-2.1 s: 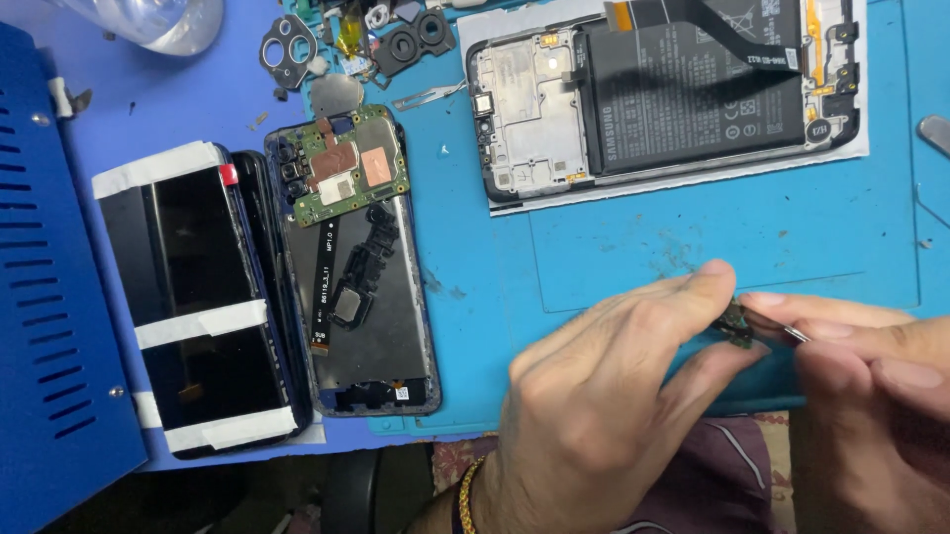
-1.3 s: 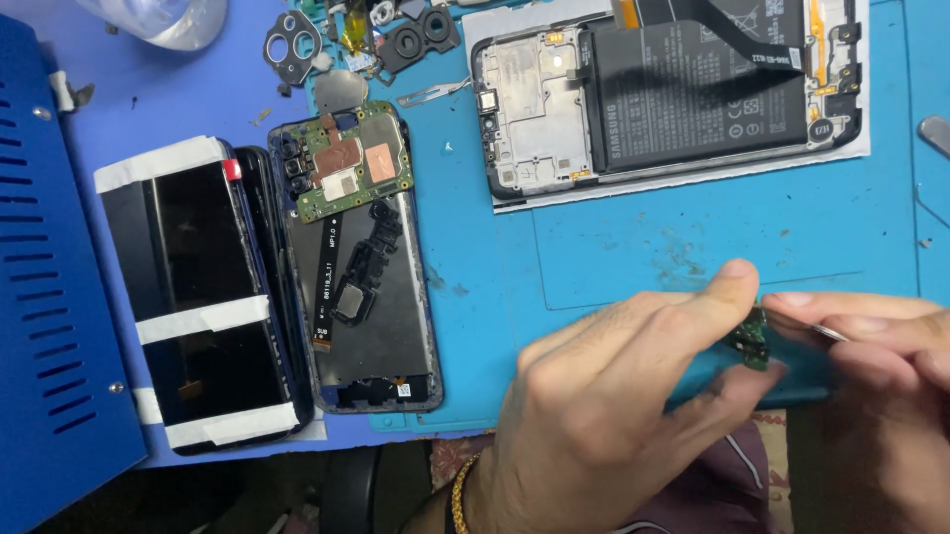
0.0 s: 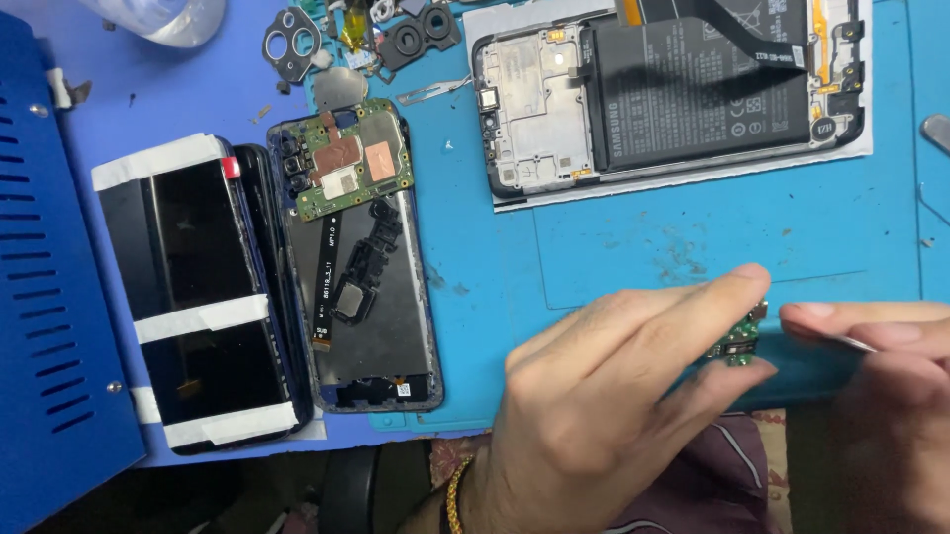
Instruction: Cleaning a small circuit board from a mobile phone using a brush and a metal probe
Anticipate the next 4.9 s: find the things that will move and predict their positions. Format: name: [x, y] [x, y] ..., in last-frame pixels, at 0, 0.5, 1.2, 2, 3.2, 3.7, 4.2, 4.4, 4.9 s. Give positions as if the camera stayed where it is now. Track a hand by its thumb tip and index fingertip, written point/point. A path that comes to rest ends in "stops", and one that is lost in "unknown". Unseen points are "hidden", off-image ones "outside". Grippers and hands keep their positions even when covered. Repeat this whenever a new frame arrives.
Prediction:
metal scalpel probe: [849, 341] [826, 330] [823, 330] [820, 327] [827, 318] [808, 320] [874, 322] [853, 323] [824, 318]
left hand: [763, 359]/[748, 285] [773, 362]/[745, 287] [767, 354]/[740, 280] [764, 352]/[734, 279] [766, 348]/[736, 274] [754, 338]/[744, 274] [765, 401]/[714, 256] [754, 426]/[722, 267] [764, 417]/[732, 277]
right hand: [905, 372]/[872, 337] [936, 398]/[865, 347] [855, 368]/[871, 348] [856, 338]/[798, 325] [861, 359]/[905, 369] [831, 403]/[890, 360] [944, 334]/[887, 316] [926, 332]/[942, 298] [888, 319]/[947, 302]

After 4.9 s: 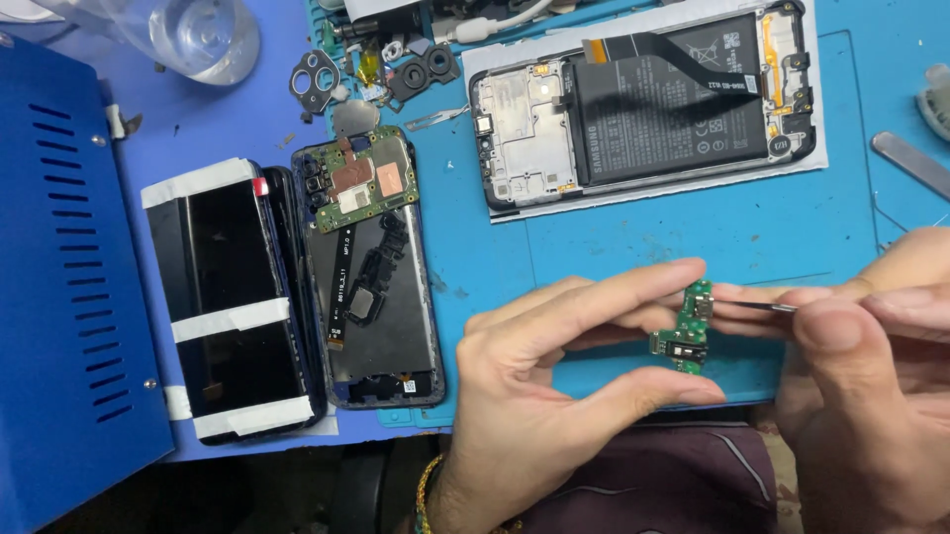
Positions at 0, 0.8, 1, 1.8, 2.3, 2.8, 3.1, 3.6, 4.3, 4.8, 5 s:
small green circuit board: [689, 326] [697, 340] [699, 340] [702, 358] [705, 364] [707, 385] [704, 387] [708, 380] [694, 344] [706, 350] [704, 356]
metal scalpel probe: [784, 309] [793, 321] [795, 324] [788, 331] [799, 327] [789, 354] [785, 361] [778, 361] [833, 331] [809, 334] [799, 341]
left hand: [718, 387]/[687, 267] [721, 381]/[701, 290] [726, 388]/[697, 294] [740, 414]/[686, 326] [743, 427]/[691, 301] [741, 465]/[726, 321] [737, 469]/[727, 326] [741, 456]/[728, 318] [729, 412]/[688, 289] [743, 395]/[698, 300] [746, 405]/[697, 307]
right hand: [838, 307]/[886, 290] [841, 323]/[887, 308] [845, 331]/[891, 315] [837, 335]/[880, 319] [849, 324]/[891, 305] [877, 357]/[865, 358] [879, 383]/[877, 392] [875, 349]/[830, 365] [856, 357]/[873, 339] [874, 351]/[888, 329] [850, 350]/[872, 319]

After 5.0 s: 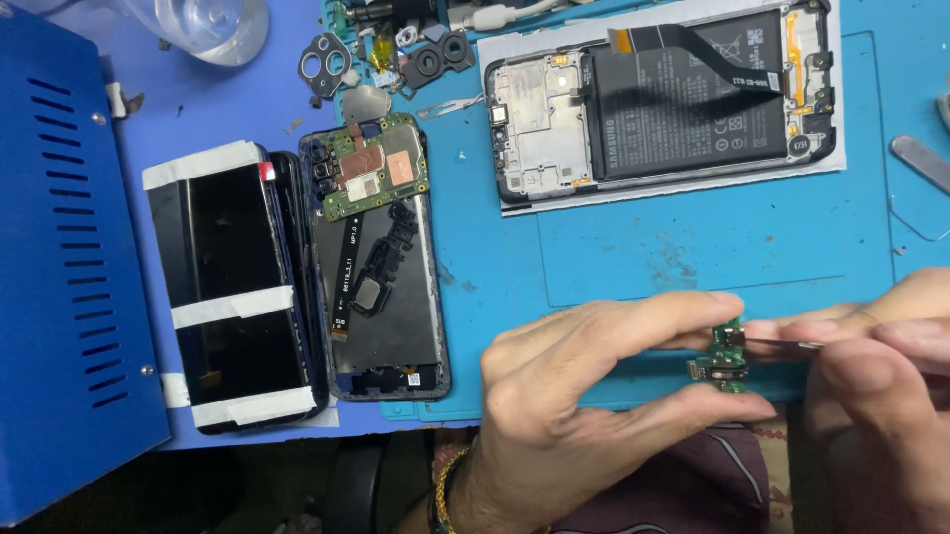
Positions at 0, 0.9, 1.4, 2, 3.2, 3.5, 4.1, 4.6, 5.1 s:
small green circuit board: [724, 357] [730, 360] [729, 353] [711, 328] [715, 329] [692, 323] [718, 343] [703, 344] [698, 334]
metal scalpel probe: [810, 346] [756, 338] [801, 328] [764, 327] [759, 329] outside [830, 317] stops
white toothbrush: outside outside outside outside outside outside outside [919, 218] [864, 339]
left hand: [765, 408]/[719, 308] [788, 400]/[690, 333] [782, 397]/[696, 324] [746, 344]/[701, 290] [751, 345]/[704, 280] [745, 365]/[681, 276] [760, 406]/[703, 285] [743, 408]/[678, 291] [740, 377]/[690, 297]
right hand: [863, 355]/[887, 325] [850, 356]/[871, 330] [876, 330]/[809, 326] [837, 361]/[867, 348] [802, 343]/[852, 346] [934, 301]/[886, 320] outside [931, 251]/[920, 220] outside/[904, 257]

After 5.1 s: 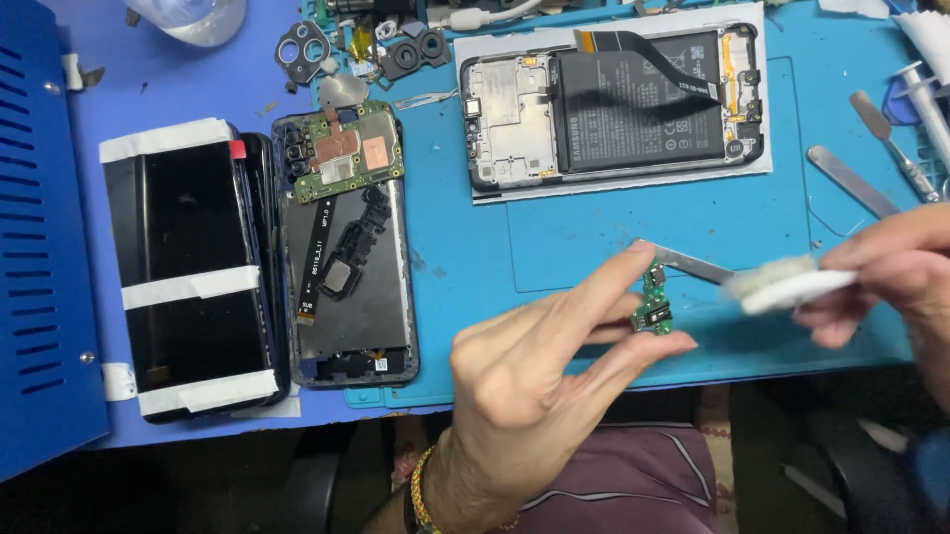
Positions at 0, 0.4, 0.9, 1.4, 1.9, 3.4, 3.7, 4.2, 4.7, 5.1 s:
small green circuit board: [653, 301] [655, 326] [667, 332] [658, 328] [653, 332] [648, 306] [651, 317] stops
white toothbrush: [790, 286] [672, 294] [750, 259] [677, 303] [657, 300] [684, 322] [671, 342] hidden hidden hidden
left hand: [689, 342]/[646, 263] [696, 366]/[646, 275] [699, 376]/[651, 285] [693, 365]/[644, 279] [692, 366]/[642, 276] [677, 371]/[624, 253] [685, 385]/[630, 262] [690, 375]/[636, 271] [690, 383]/[640, 271] [687, 377]/[632, 259]
right hand: [865, 256]/[822, 253] [774, 230]/[748, 236] [800, 195]/[767, 215] [749, 214]/[723, 241] [730, 213]/[704, 242] [705, 353]/[740, 346] [701, 359]/[683, 321] [752, 325]/[750, 331] [732, 327]/[729, 337] [727, 327]/[721, 336]

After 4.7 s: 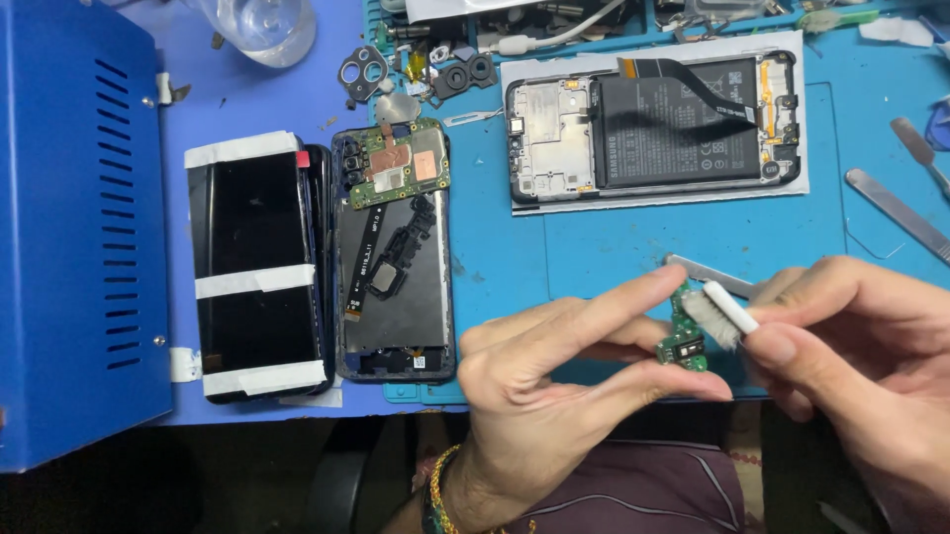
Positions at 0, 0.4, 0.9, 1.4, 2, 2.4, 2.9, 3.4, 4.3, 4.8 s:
small green circuit board: [684, 329] [681, 324] [681, 335] [656, 321] [670, 347] [672, 344] [662, 323] [676, 330] [665, 331] [682, 336]
white toothbrush: [726, 311] [725, 311] [703, 302] [728, 338] [698, 316] [699, 299] [770, 273] [718, 289] [705, 305] [722, 291]
left hand: [712, 388]/[665, 279] [709, 382]/[658, 269] [712, 385]/[667, 274] [698, 385]/[639, 274] [704, 401]/[651, 288] [700, 406]/[643, 287] [698, 392]/[646, 272] [702, 388]/[652, 274] [702, 388]/[651, 276] [709, 395]/[658, 282]
right hand: [756, 339]/[753, 348] [751, 338]/[744, 347] [746, 329]/[744, 341] [771, 344]/[767, 358] [740, 331]/[730, 351] [740, 328]/[729, 350] [801, 312]/[803, 304] [750, 334]/[749, 328] [752, 328]/[745, 334] [756, 315]/[751, 330]

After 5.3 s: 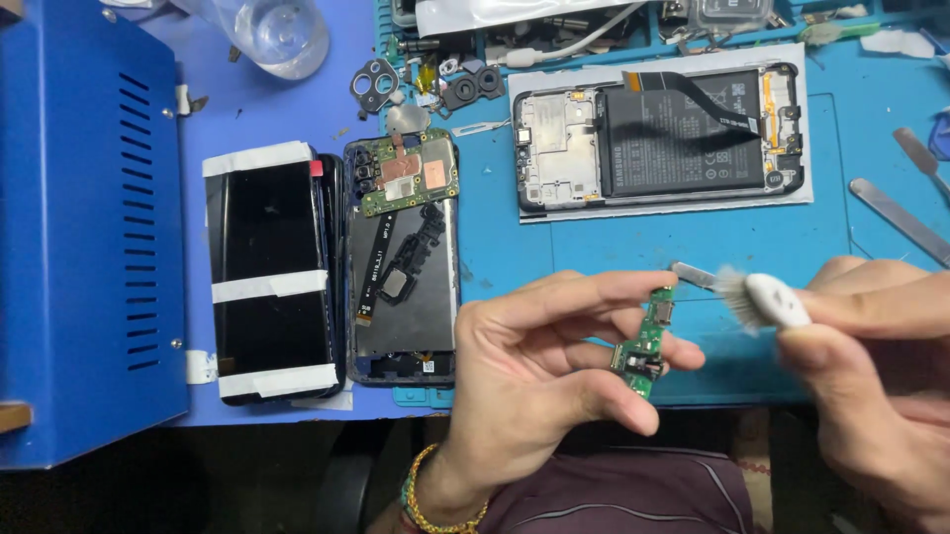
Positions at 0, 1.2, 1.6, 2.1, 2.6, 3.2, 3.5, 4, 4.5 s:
small green circuit board: [646, 343] [655, 337] [648, 349] [638, 352] [650, 345] [636, 359] [642, 347] [621, 329] [608, 339]
white toothbrush: [772, 300] [730, 277] [696, 310] [675, 313] [697, 285] [674, 322] [690, 282] [749, 294] [699, 311]
left hand: [660, 401]/[656, 286] [665, 386]/[664, 282] [671, 402]/[664, 289] [652, 393]/[662, 290] [656, 396]/[663, 285] [652, 405]/[657, 292] [639, 399]/[646, 285] [631, 394]/[640, 268] [614, 405]/[637, 280]
right hand: [806, 327]/[786, 291] [787, 338]/[794, 285] [714, 341]/[715, 302] [696, 346]/[673, 298] [736, 318]/[745, 283] [688, 337]/[647, 313] [695, 321]/[663, 292] [752, 332]/[749, 310] [719, 342]/[723, 322]

